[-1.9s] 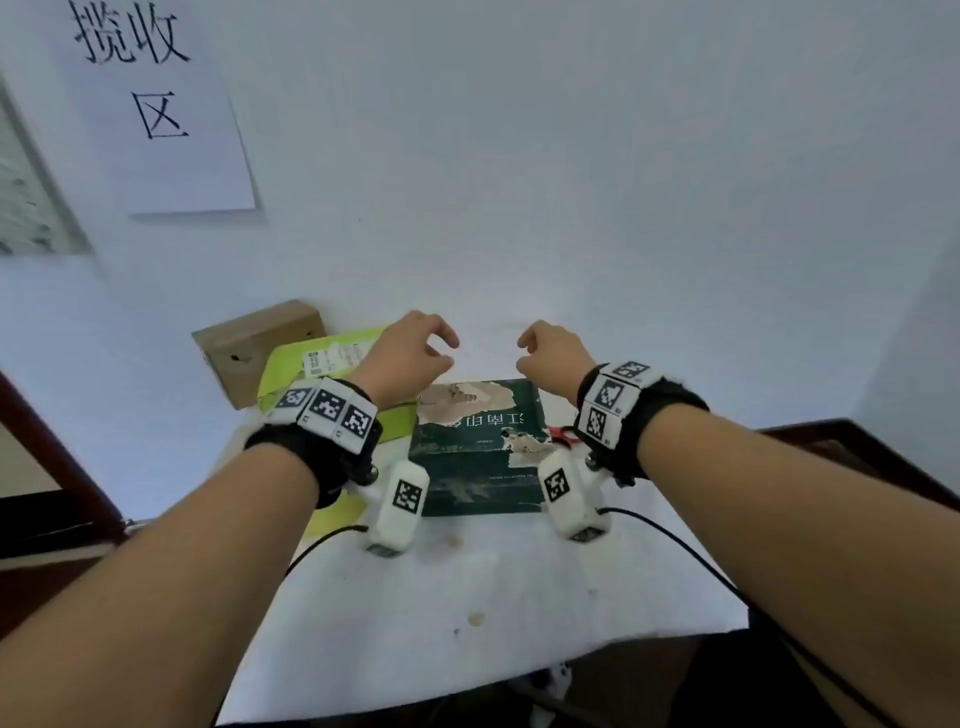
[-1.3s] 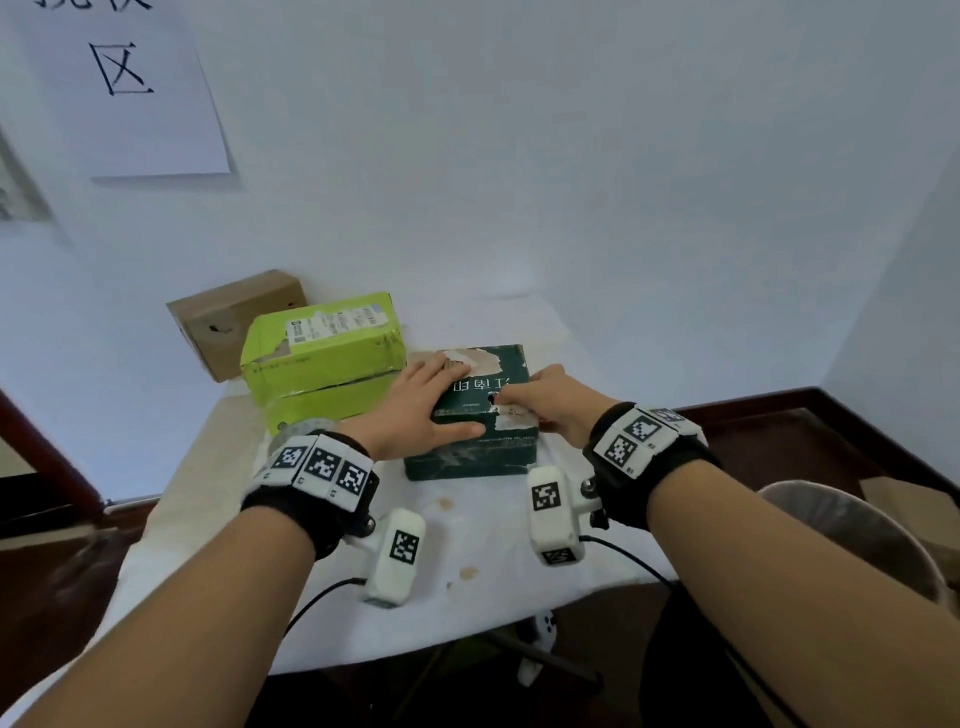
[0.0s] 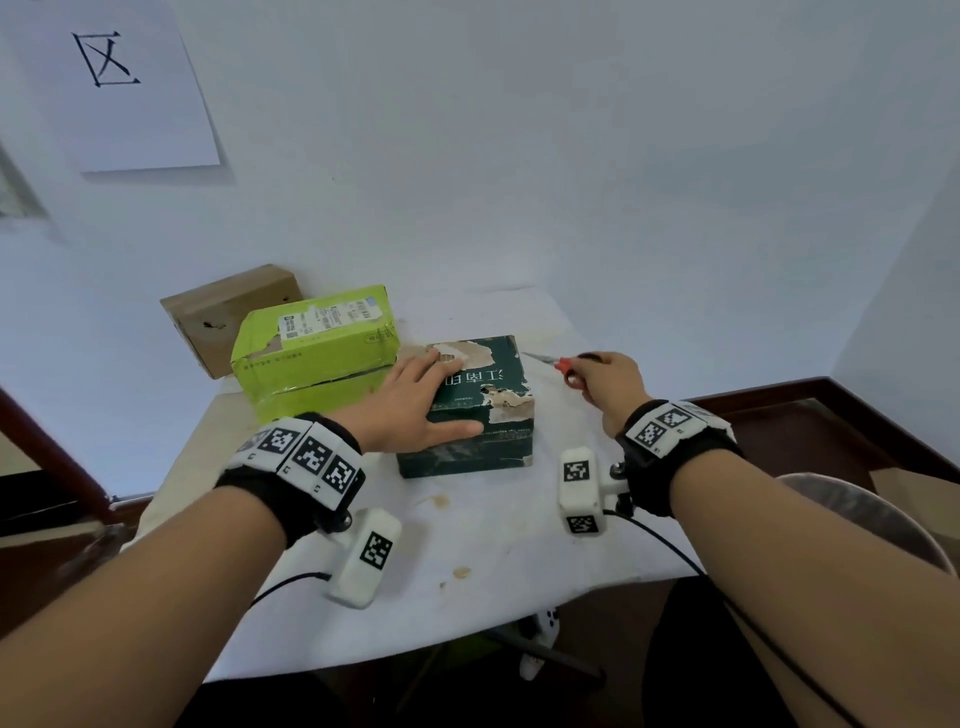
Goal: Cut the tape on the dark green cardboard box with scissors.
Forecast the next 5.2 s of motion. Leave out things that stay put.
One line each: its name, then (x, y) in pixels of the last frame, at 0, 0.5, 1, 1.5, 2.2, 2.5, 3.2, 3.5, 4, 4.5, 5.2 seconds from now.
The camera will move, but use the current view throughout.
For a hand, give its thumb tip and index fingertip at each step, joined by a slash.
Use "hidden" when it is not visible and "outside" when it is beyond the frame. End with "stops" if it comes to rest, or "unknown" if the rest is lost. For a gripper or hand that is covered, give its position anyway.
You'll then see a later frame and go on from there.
red-handled scissors: (566, 365) (561, 333) (536, 330) (521, 341) (522, 367) (529, 376) (533, 380) (527, 372) (521, 349) (537, 378) (540, 375)
left hand: (480, 426)/(459, 362) (495, 420)/(471, 355) (497, 420)/(472, 355) (497, 421)/(472, 354) (497, 422)/(472, 355) (496, 422)/(473, 355) (486, 413)/(491, 382) (488, 413)/(495, 388) (487, 413)/(492, 385) (488, 412)/(495, 385) (496, 402)/(498, 387)
right hand: (570, 365)/(565, 367) (559, 304)/(561, 320) (517, 321)/(530, 332) (495, 338)/(507, 345) (519, 342)/(519, 352) (527, 350)/(526, 360) (536, 352)/(526, 362) (532, 346)/(530, 354) (506, 337)/(514, 350) (537, 353)/(533, 365) (543, 349)/(539, 362)

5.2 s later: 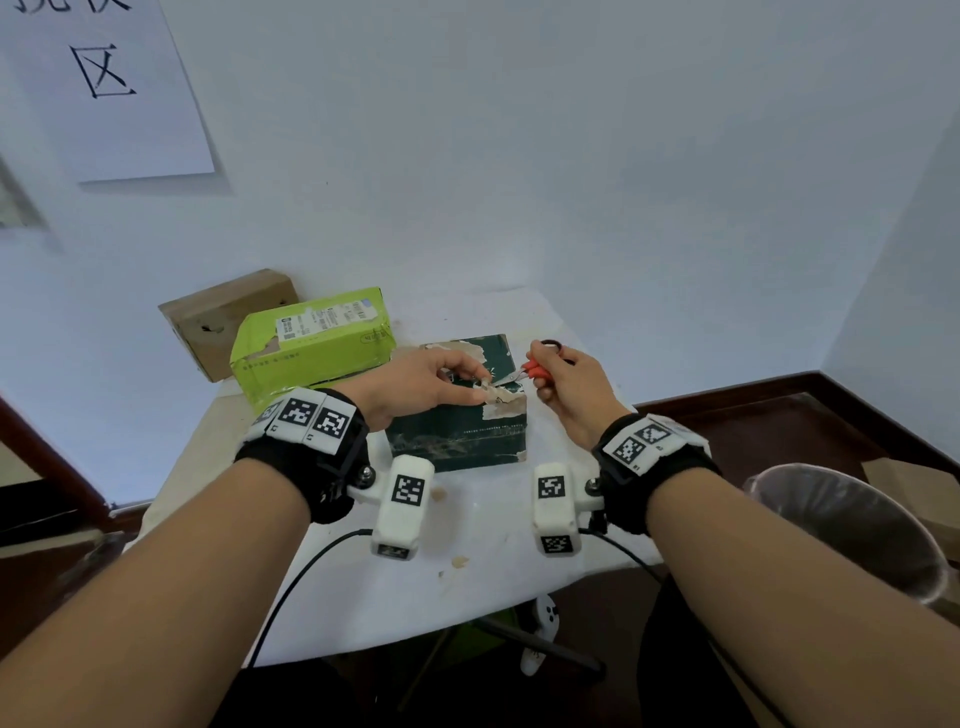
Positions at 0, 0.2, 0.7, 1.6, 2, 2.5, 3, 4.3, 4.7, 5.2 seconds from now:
red-handled scissors: (533, 368) (571, 353) (538, 366) (544, 397) (545, 395) (543, 393) (535, 387) (525, 383) (527, 369) (529, 351)
dark green cardboard box: (456, 404) (456, 403) (456, 403) (453, 404) (455, 406) (454, 406) (451, 408) (440, 412) stops
left hand: (490, 395)/(492, 380) (487, 395)/(490, 379) (483, 401)/(489, 386) (505, 402)/(490, 406) (507, 419)/(492, 412) (504, 415)/(491, 409) (495, 412)/(492, 401) (471, 428)/(448, 352) stops
right hand: (535, 343)/(531, 356) (586, 334)/(574, 345) (501, 372)/(513, 365) (501, 400)/(524, 392) (501, 401)/(520, 391) (501, 392)/(518, 388) (503, 379)/(513, 386) (480, 368)/(501, 387) (464, 383)/(500, 383) (478, 360)/(495, 384)

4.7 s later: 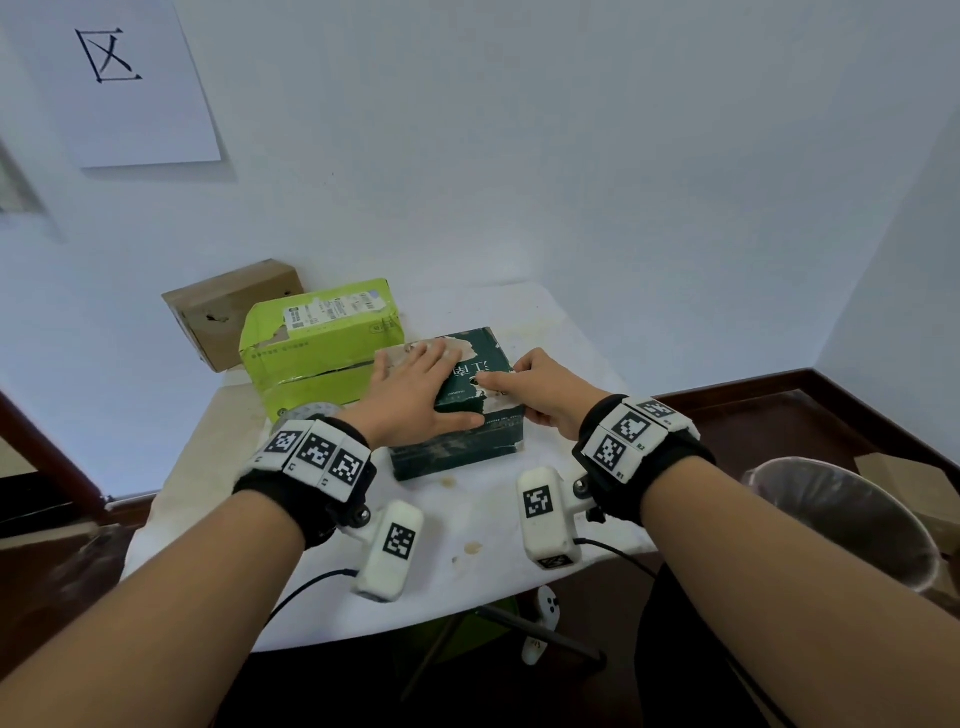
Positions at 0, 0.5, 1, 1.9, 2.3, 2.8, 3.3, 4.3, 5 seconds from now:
red-handled scissors: (540, 359) (543, 341) (545, 322) (515, 320) (537, 363) (527, 364) (527, 368) (585, 373) hidden
left hand: (482, 414)/(458, 342) (482, 414)/(457, 341) (488, 399)/(463, 344) (478, 399)/(475, 362) (476, 399)/(475, 361) (476, 398)/(482, 361) (480, 393)/(488, 370) (478, 392)/(487, 352) (478, 392)/(472, 335)
right hand: (477, 372)/(511, 373) (490, 350)/(506, 374) (538, 310)/(554, 296) (498, 322)/(490, 298) (533, 347)/(535, 338) (521, 350)/(523, 339) (524, 349)/(525, 340) (599, 365)/(601, 352) (477, 366)/(469, 372)

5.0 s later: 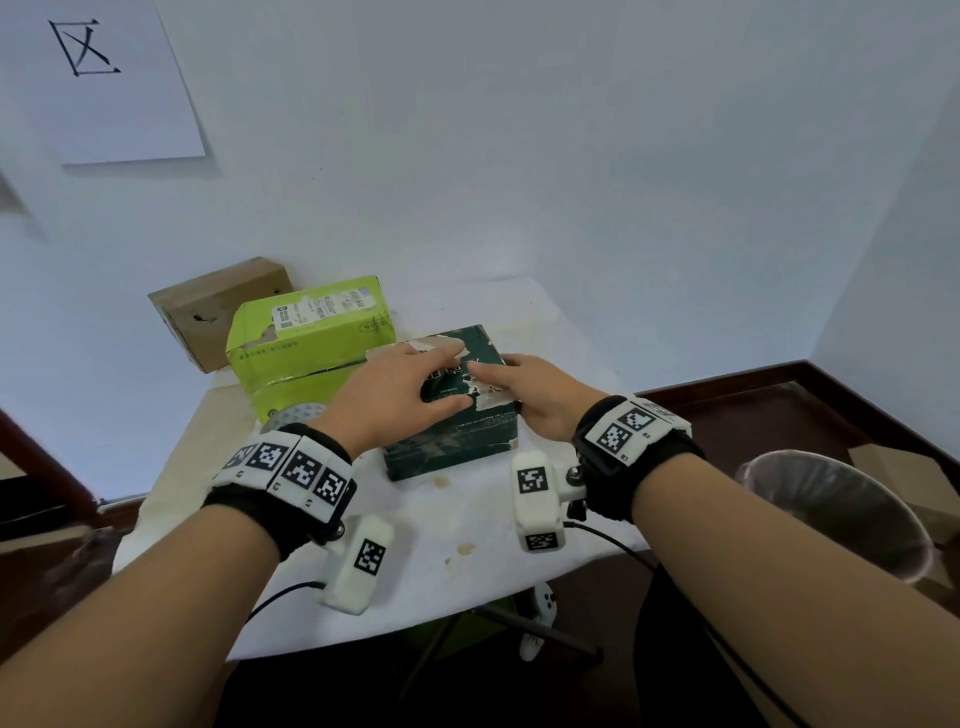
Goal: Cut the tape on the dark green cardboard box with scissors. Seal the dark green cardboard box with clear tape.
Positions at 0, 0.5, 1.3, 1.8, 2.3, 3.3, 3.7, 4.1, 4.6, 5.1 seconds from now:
roll of clear yellowish tape: (297, 419) (297, 419) (307, 451) (373, 263) (443, 232) (527, 310) (552, 307) (574, 316) (569, 417) (573, 457)
left hand: (470, 392)/(464, 334) (469, 392)/(465, 340) (320, 461)/(300, 454) (377, 304)/(389, 287) (443, 265)/(456, 246) (514, 251)/(511, 254) (515, 264)/(517, 267) (520, 257)/(521, 261) (512, 325)/(509, 331) (475, 413)/(455, 347)
right hand: (469, 365)/(461, 371) (468, 365)/(460, 372) (518, 299)/(509, 301) (391, 197)/(377, 203) (468, 200)/(463, 197) (505, 246)/(537, 203) (514, 268)/(537, 234) (521, 277)/(549, 254) (534, 340)/(531, 361) (538, 397)/(545, 405)

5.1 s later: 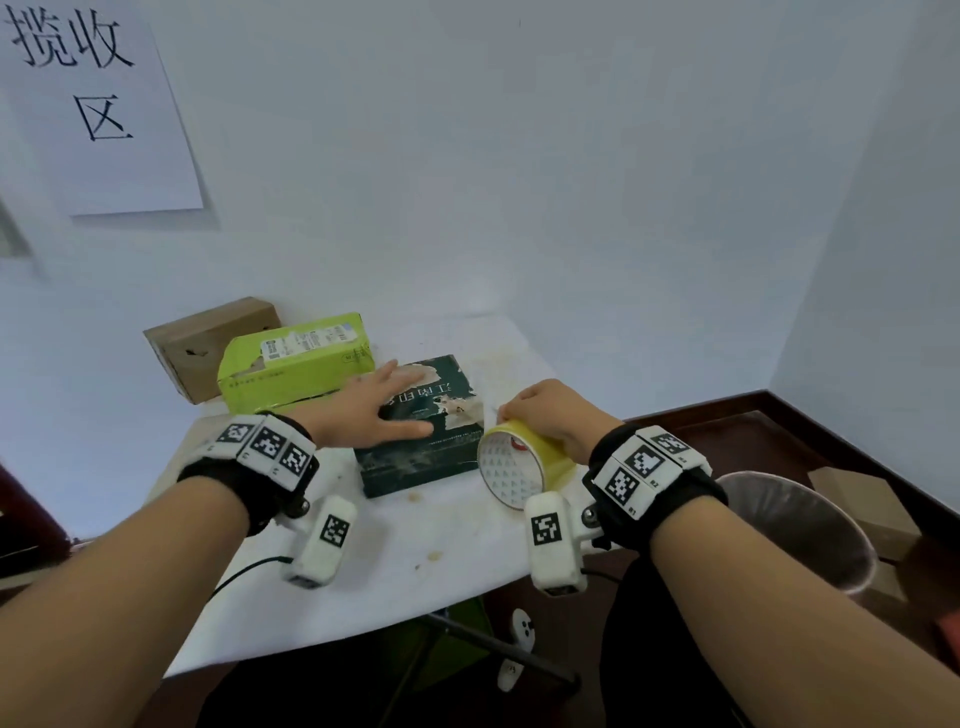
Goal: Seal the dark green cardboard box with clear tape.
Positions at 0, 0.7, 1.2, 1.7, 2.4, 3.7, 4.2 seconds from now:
roll of clear yellowish tape: (525, 464) (520, 448) (525, 450) (535, 448) (529, 447) (499, 442) (458, 480)
left hand: (440, 429)/(426, 373) (445, 417)/(458, 388) (456, 416)/(476, 391) (479, 395)/(471, 396) (481, 397)/(470, 401) (472, 362)/(461, 378) (448, 416)/(432, 426)
right hand: (498, 415)/(505, 422) (507, 400)/(504, 412) (513, 401)/(509, 413) (526, 399)/(521, 411) (520, 396)/(514, 407) (480, 387)/(492, 409) (502, 385)/(485, 392)

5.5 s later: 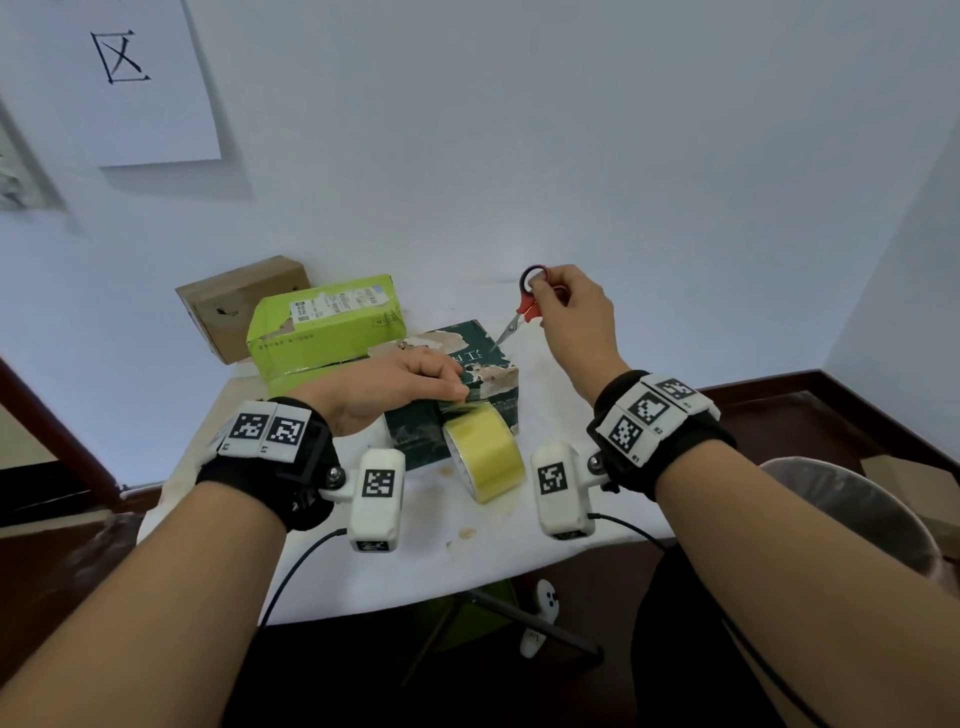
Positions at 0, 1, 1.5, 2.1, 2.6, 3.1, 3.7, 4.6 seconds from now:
red-handled scissors: (526, 305) (520, 343) (522, 347) (577, 390) hidden hidden hidden hidden
roll of clear yellowish tape: (483, 452) (482, 451) (483, 450) (483, 450) (483, 450) (477, 451) (489, 453) (512, 433)
left hand: (467, 395)/(459, 404) (470, 396)/(460, 405) (471, 397)/(461, 404) (468, 395)/(461, 404) (468, 396)/(463, 405) (468, 395)/(460, 406) (471, 387)/(468, 393) (490, 344)/(477, 353)
right hand: (542, 273)/(534, 283) (532, 327)/(521, 331) (534, 332)/(524, 333) (588, 382)/(581, 373) (474, 347)/(482, 358) (458, 360)/(477, 369) (509, 362)/(512, 390) (495, 385)/(491, 412)

